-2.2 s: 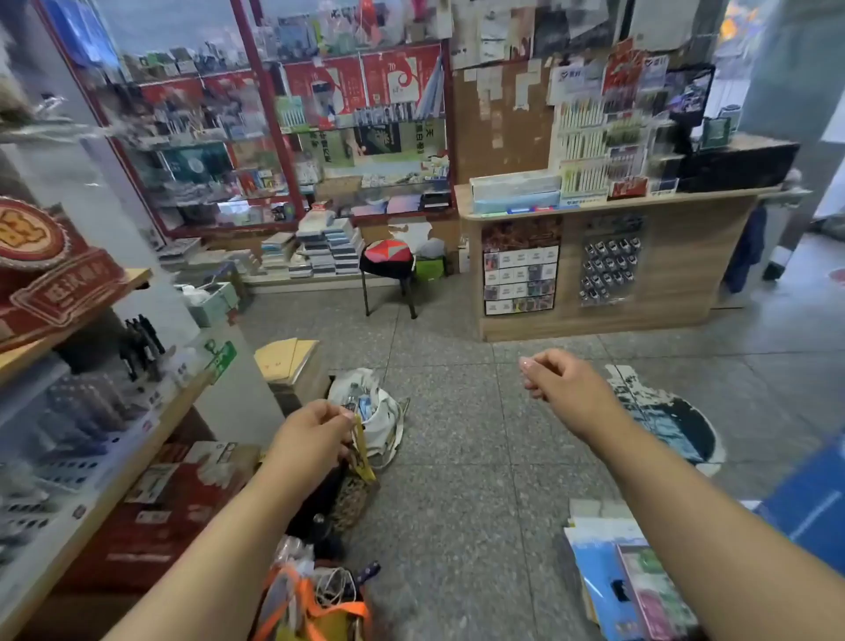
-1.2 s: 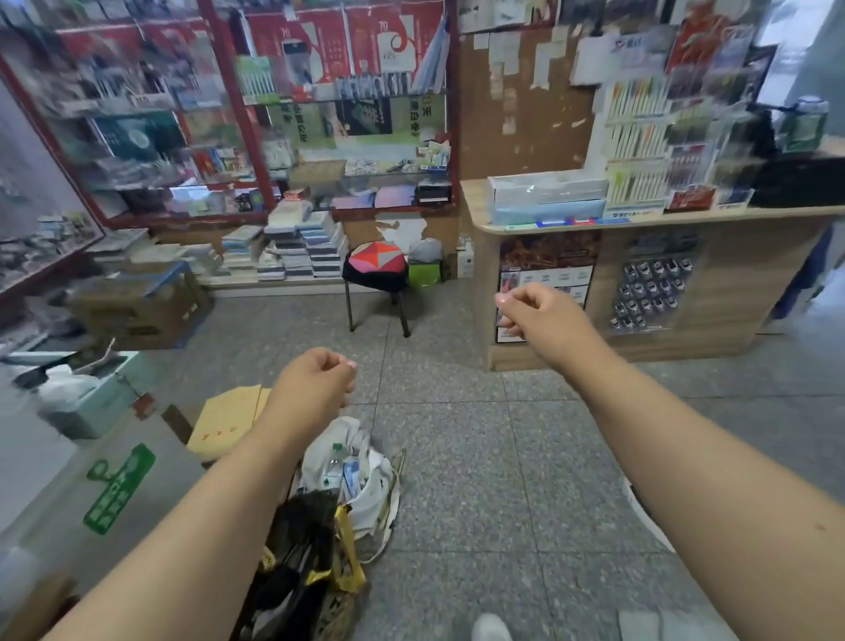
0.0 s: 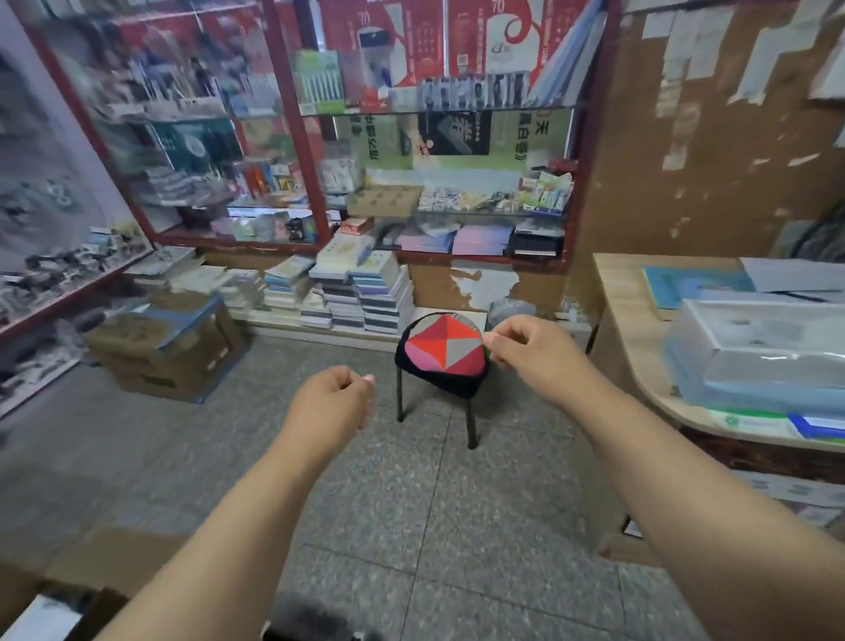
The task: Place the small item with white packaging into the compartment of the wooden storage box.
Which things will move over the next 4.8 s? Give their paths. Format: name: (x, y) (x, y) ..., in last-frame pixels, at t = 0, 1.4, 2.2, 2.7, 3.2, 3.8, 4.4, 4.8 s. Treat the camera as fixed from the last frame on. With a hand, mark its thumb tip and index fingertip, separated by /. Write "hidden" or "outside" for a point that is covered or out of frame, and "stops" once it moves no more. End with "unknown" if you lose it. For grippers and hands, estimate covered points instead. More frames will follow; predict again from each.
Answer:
left hand: (369, 376)/(369, 399) (288, 195)/(284, 201) (359, 171)/(356, 173) (379, 164)/(377, 166) (383, 167)/(383, 167) (399, 180)/(398, 183) (409, 193)/(409, 195) (417, 194)/(417, 196)
right hand: (481, 331)/(489, 353) (337, 176)/(339, 186) (403, 159)/(404, 166) (409, 153)/(411, 158) (403, 159)/(404, 162) (411, 178)/(412, 181) (425, 201)/(432, 191) (429, 202)/(435, 190)

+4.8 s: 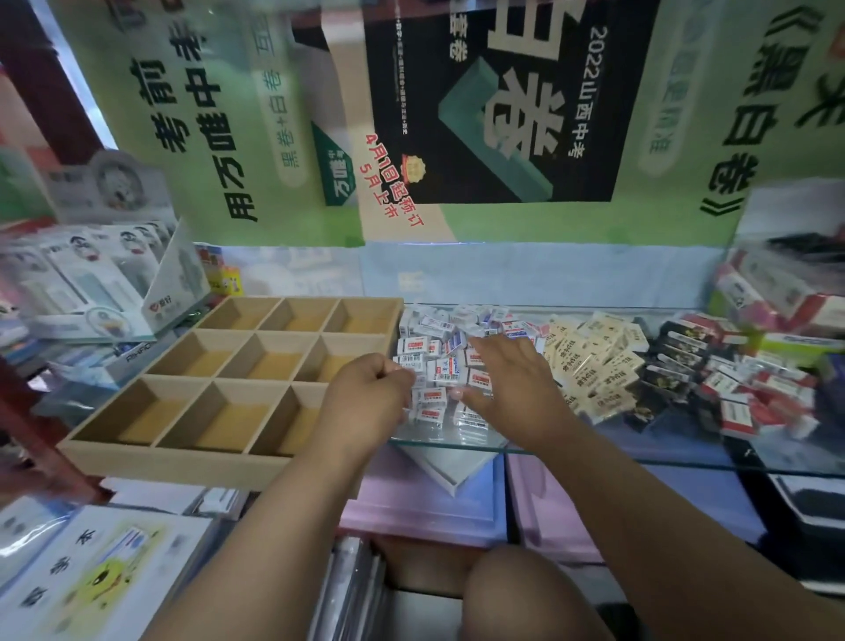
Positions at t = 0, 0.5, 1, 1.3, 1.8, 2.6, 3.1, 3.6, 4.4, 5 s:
small white eraser with red label: hidden (442, 353) (423, 436) (426, 480) (432, 471) (418, 531) (237, 558) (116, 445) (163, 361) (174, 367)
small white eraser with red label: hidden hidden (425, 462) (439, 504) (447, 491) (413, 499) (224, 532) (107, 413) (163, 334) (170, 339)
small white eraser with red label: hidden hidden hidden hidden hidden (438, 391) (286, 416) (276, 362) (233, 325) (219, 325)
left hand: (405, 372)/(408, 387) (409, 335)/(445, 346) (421, 412)/(453, 405) (404, 452)/(449, 457) (406, 443)/(453, 436) (398, 441)/(432, 461) (210, 483)/(242, 488) (104, 398)/(147, 378) (159, 330)/(184, 321) (172, 328)/(193, 321)
right hand: (453, 385)/(471, 330) (423, 372)/(423, 329) (459, 423)/(472, 384) (461, 430)/(473, 390) (439, 461)/(434, 418) (425, 397)/(439, 375) (282, 420)/(300, 409) (272, 366)/(275, 354) (243, 307)/(253, 302) (189, 331)/(187, 328)

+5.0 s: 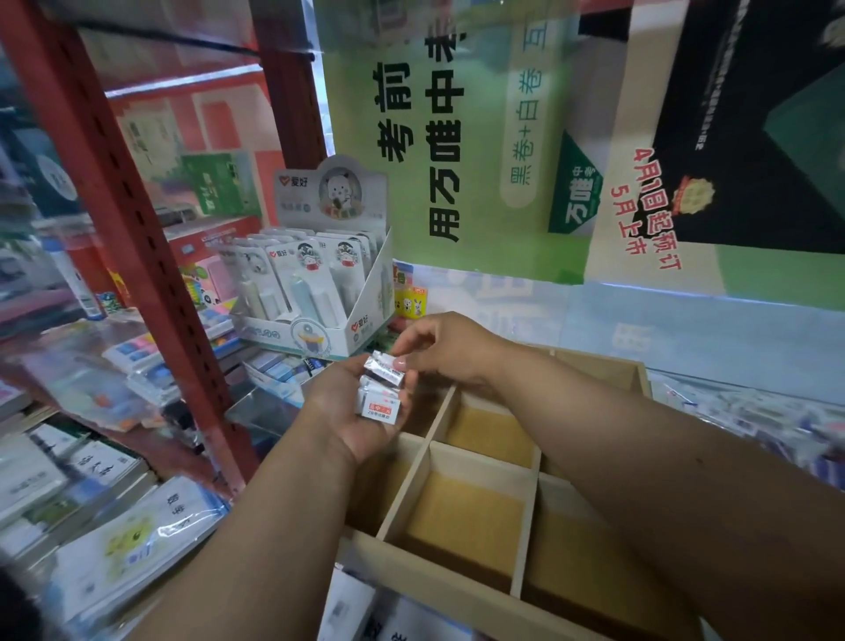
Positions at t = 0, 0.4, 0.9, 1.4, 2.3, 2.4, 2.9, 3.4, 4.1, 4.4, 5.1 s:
small white eraser with red label: (383, 373) (385, 375) (379, 378) (399, 358) (422, 355) stops
small white eraser with red label: (387, 359) (432, 352) (425, 353) hidden hidden hidden hidden hidden hidden hidden hidden
small white eraser with red label: hidden hidden hidden hidden (367, 398) (364, 397) (384, 378) (423, 316) (453, 354) (453, 356) (449, 364)
small white eraser with red label: hidden (378, 390) (382, 394) (384, 388) (386, 389) (382, 390) (383, 384) (383, 379) (387, 377) (387, 377) (392, 372)
left hand: (383, 358)/(405, 354) (379, 361)/(404, 364) (371, 365)/(396, 356) (392, 355)/(407, 350) (375, 350)/(400, 355) (373, 360)/(398, 356) (379, 351)/(395, 353) (380, 361)/(391, 352) (387, 369)/(394, 356) (388, 369)/(393, 356) (391, 367)/(386, 354)
right hand: (397, 364)/(395, 359) (441, 349)/(444, 348) (426, 360)/(441, 349) (391, 343)/(398, 350) (429, 350)/(444, 368) (429, 339)/(435, 365) (399, 318)/(402, 344) (423, 310)/(420, 309) (461, 331)/(469, 342) (459, 350)/(471, 345) (458, 344)/(466, 352)

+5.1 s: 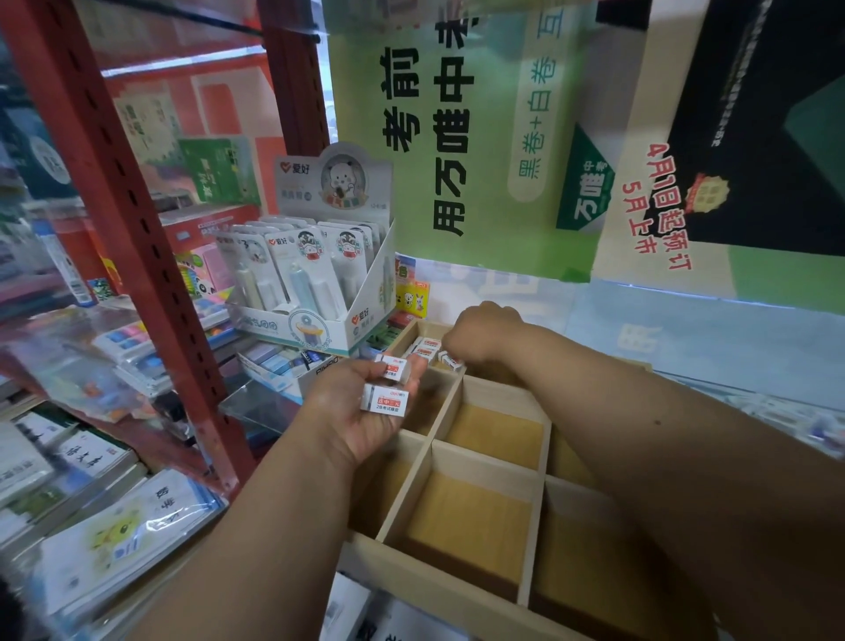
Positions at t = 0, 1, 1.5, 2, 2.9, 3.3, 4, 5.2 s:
small white eraser with red label: (387, 400) (386, 404) (387, 404) (384, 401) (381, 392) (441, 331) hidden hidden
small white eraser with red label: (392, 367) (392, 358) (393, 349) (440, 335) (450, 347) (455, 352) stops
left hand: (391, 363)/(386, 350) (390, 354)/(390, 346) (389, 344)/(395, 342) (367, 336)/(393, 351) (349, 331)/(404, 332) (341, 334)/(395, 348) (344, 335)/(394, 347) (598, 407)/(643, 434)
right hand: (460, 341)/(467, 349) (456, 346)/(463, 355) (390, 341)/(395, 336) (445, 336)/(447, 328) (387, 408)/(382, 385) (442, 339)/(445, 327) (438, 365)/(449, 353) (739, 465)/(702, 431)

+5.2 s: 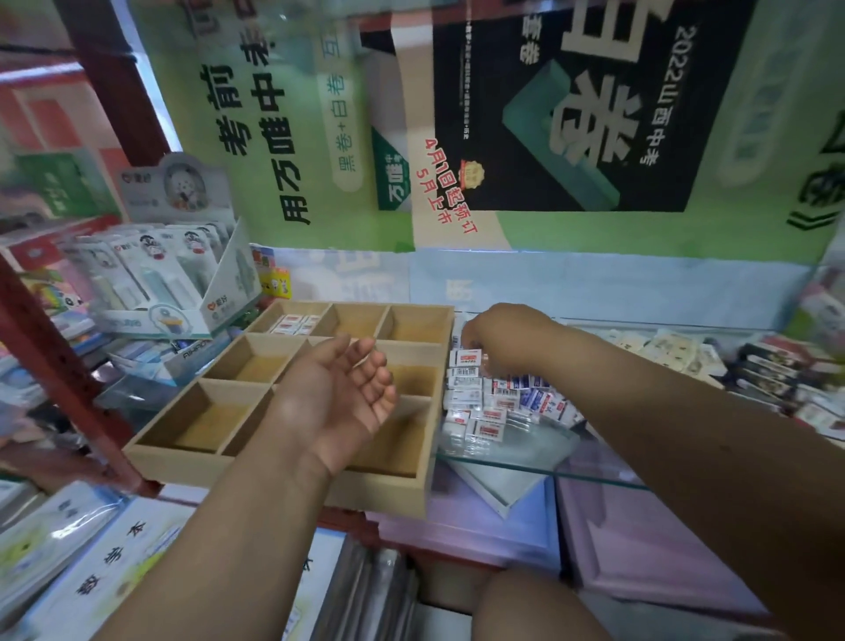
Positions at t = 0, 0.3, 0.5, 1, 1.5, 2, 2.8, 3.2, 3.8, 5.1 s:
small white eraser with red label: (466, 357) (468, 354) (448, 320) (382, 379) (387, 390) (367, 381) (375, 390) (413, 386) (387, 392) (327, 395)
small white eraser with red label: (465, 377) (465, 377) (465, 377) (465, 378) (461, 346) (376, 395) (382, 409) (413, 408) (397, 424) (332, 426)
small white eraser with red label: hidden hidden hidden hidden hidden hidden (495, 384) (442, 349) (404, 372) (344, 378)
small white eraser with red label: hidden hidden hidden hidden hidden hidden (492, 417) (492, 417) (492, 418) (348, 351)
left hand: (354, 332)/(374, 343) (369, 334)/(389, 344) (384, 329)/(417, 343) (360, 348)/(396, 347) (367, 354)/(399, 357) (374, 346)/(392, 355) (384, 361)/(394, 369) (429, 350)/(446, 358) (398, 350)/(411, 366) (350, 351)/(363, 359)
right hand: (488, 363)/(471, 346) (492, 357)/(479, 349) (465, 330)/(447, 312) (465, 392)/(469, 371) (462, 342)/(468, 350) (439, 347)/(441, 344) (498, 400)/(501, 386) (440, 345)/(448, 343) (480, 452)/(500, 410) (357, 353)/(353, 346)

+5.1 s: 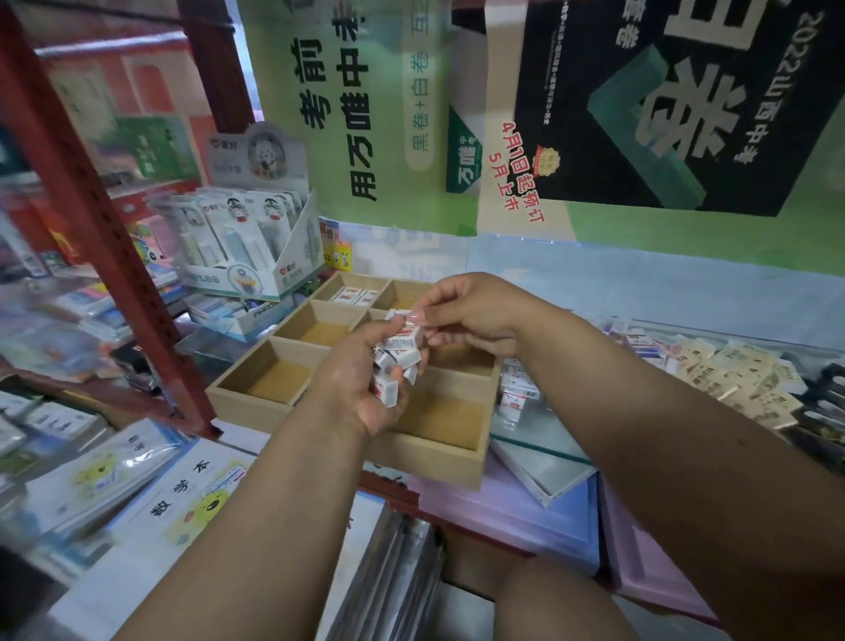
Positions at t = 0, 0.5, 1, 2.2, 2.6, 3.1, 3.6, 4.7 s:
small white eraser with red label: (387, 359) (275, 298) (281, 293) (289, 298) (296, 297) (296, 296) (288, 293) (297, 294)
small white eraser with red label: (387, 390) (281, 320) (286, 316) (294, 321) stops
small white eraser with red label: (404, 345) (285, 284) (290, 276) (301, 287) (305, 278) (317, 274) (331, 278) hidden
small white eraser with red label: (411, 320) (366, 278) (340, 287) (342, 285) hidden hidden hidden hidden
left hand: (411, 320)/(424, 329) (290, 269)/(302, 273) (289, 263)/(298, 261) (294, 287)/(294, 277) (303, 278)/(299, 277) (304, 278)/(305, 277) (287, 267)/(308, 276) (261, 260)/(306, 265)
right hand: (417, 324)/(415, 316) (368, 278)/(378, 271) (360, 281)/(355, 289) (374, 285)/(375, 289) (334, 274)/(329, 270) (321, 275)/(321, 271) (340, 281)/(335, 274) (294, 268)/(292, 268)

